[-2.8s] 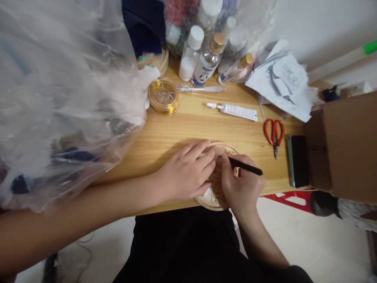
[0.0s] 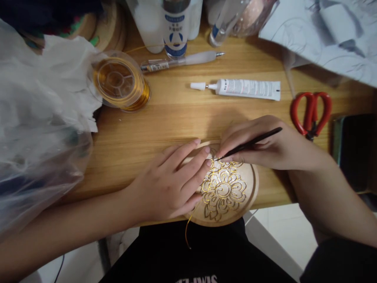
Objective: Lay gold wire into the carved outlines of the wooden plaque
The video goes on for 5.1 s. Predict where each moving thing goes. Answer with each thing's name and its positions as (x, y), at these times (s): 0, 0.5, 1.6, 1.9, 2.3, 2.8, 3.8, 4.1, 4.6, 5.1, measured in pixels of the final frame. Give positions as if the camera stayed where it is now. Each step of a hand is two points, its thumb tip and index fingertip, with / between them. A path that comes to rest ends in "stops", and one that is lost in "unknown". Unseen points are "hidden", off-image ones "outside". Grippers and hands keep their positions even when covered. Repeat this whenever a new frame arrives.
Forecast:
left hand: (200, 194)/(208, 163) (200, 193)/(208, 164) (201, 192)/(209, 164) (207, 204)/(208, 163) (192, 192)/(210, 163) (202, 210)/(209, 165) (195, 192)/(210, 164) (194, 191)/(210, 164) (194, 197)/(210, 163) (192, 194)/(209, 163)
right hand: (224, 160)/(219, 162) (226, 162)/(219, 160) (226, 162)/(220, 162) (226, 162)/(220, 164) (227, 163)/(225, 166) (226, 163)/(229, 166) (226, 164)/(219, 163) (226, 163)/(219, 162) (224, 161)/(224, 166) (225, 161)/(218, 162)

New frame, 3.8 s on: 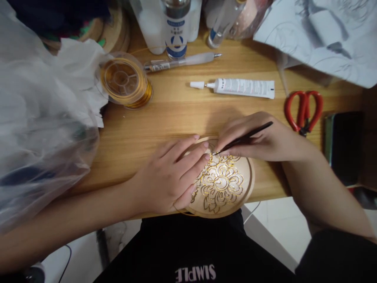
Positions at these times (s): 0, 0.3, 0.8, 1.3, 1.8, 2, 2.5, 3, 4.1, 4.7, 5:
black tweezers: (244, 138) (243, 138) (242, 136) (243, 137) (244, 136) (252, 125) (250, 165) (245, 165) (294, 205) (235, 203) (235, 198)
round wooden plaque with gold wire flower pattern: (219, 177) (219, 178) (218, 177) (219, 177) (219, 178) (219, 179) (209, 181) (207, 181) (219, 179) (224, 172) (225, 172)
left hand: (194, 184)/(208, 158) (193, 182)/(209, 157) (194, 188)/(208, 157) (192, 186)/(208, 157) (199, 184)/(208, 157) (200, 182)/(207, 158) (200, 184)/(207, 158) (200, 184)/(207, 157) (210, 201)/(205, 158) (216, 193)/(205, 167) (216, 196)/(205, 167)
right hand: (223, 156)/(217, 155) (223, 155)/(217, 155) (222, 154)/(222, 159) (222, 154)/(216, 155) (222, 155)/(216, 153) (226, 146)/(223, 142) (220, 160)/(219, 159) (217, 160)/(216, 158) (259, 187)/(253, 176) (220, 199)/(212, 190) (221, 193)/(213, 183)

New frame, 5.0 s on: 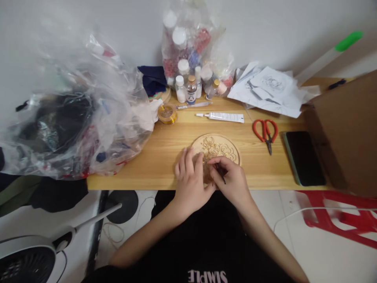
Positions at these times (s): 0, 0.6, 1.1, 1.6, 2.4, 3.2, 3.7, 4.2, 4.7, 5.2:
black tweezers: (220, 173) (221, 174) (220, 172) (219, 173) (215, 175) (229, 162) (222, 149) (219, 151) stops
round wooden plaque with gold wire flower pattern: (215, 160) (214, 154) (214, 154) (214, 153) (214, 153) (212, 153) stops
left hand: (210, 178)/(203, 155) (195, 155)/(198, 147) (195, 157)/(200, 153) (194, 157)/(199, 153) (195, 158)/(201, 151) (195, 157)/(199, 152) stops
right hand: (211, 168)/(207, 165) (211, 166)/(209, 164) (210, 165)/(209, 162) (210, 165)/(208, 163) (209, 166)/(206, 164) (217, 156)/(215, 150) (210, 152)/(207, 145) (207, 153)/(204, 147) stops

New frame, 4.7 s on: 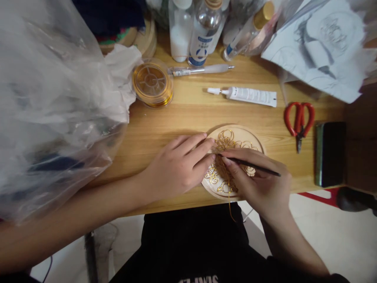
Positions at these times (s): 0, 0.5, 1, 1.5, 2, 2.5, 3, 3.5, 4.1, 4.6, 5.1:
black tweezers: (249, 164) (249, 163) (246, 165) (240, 180) (238, 189) (326, 181) (312, 163) outside (248, 195) (246, 191) (241, 194)
round wooden plaque with gold wire flower pattern: (233, 163) (232, 162) (231, 161) (228, 162) (227, 162) (231, 164) (241, 169) (239, 166) (234, 160) stops
left hand: (207, 166)/(210, 157) (207, 165)/(209, 158) (207, 166)/(208, 158) (206, 165)/(210, 156) (206, 164)/(209, 155) (212, 191)/(210, 158) (220, 198)/(218, 165) (242, 203)/(221, 171) (219, 188)/(219, 169) (219, 187)/(219, 170) (224, 189)/(219, 170)
right hand: (226, 162)/(223, 157) (226, 161)/(223, 156) (226, 161)/(219, 159) (229, 169)/(212, 168) (224, 174)/(218, 178) (274, 171)/(279, 162) (282, 155)/(278, 150) (288, 185)/(303, 177) (225, 179)/(226, 173) (225, 177)/(225, 171) (227, 181)/(222, 172)

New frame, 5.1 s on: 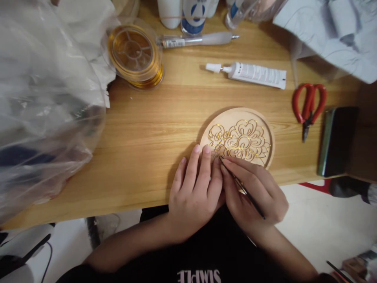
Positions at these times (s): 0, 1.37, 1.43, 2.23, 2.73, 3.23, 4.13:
black tweezers: (243, 188) hidden hidden (276, 132) (279, 147) (278, 146) (275, 146)
round wooden plaque with gold wire flower pattern: (236, 149) (241, 156) (241, 156) (245, 154) (244, 153) stops
left hand: (223, 182)/(218, 161) (236, 193)/(221, 162) (235, 192)/(221, 163) (241, 205)/(222, 162) (241, 203)/(217, 160) (235, 195)/(215, 159) (238, 197)/(218, 159)

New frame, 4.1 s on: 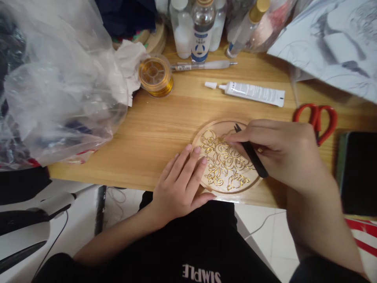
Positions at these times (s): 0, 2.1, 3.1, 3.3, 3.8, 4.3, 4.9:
black tweezers: (251, 152) (305, 183) (231, 149) (232, 149) (232, 148) (230, 147) (232, 157)
right hand: (235, 141)/(227, 148) (245, 183)/(227, 153) (218, 158)/(209, 157) (218, 157)/(209, 156) (220, 154)/(208, 157) (218, 153)/(208, 158) (215, 159)/(205, 157)

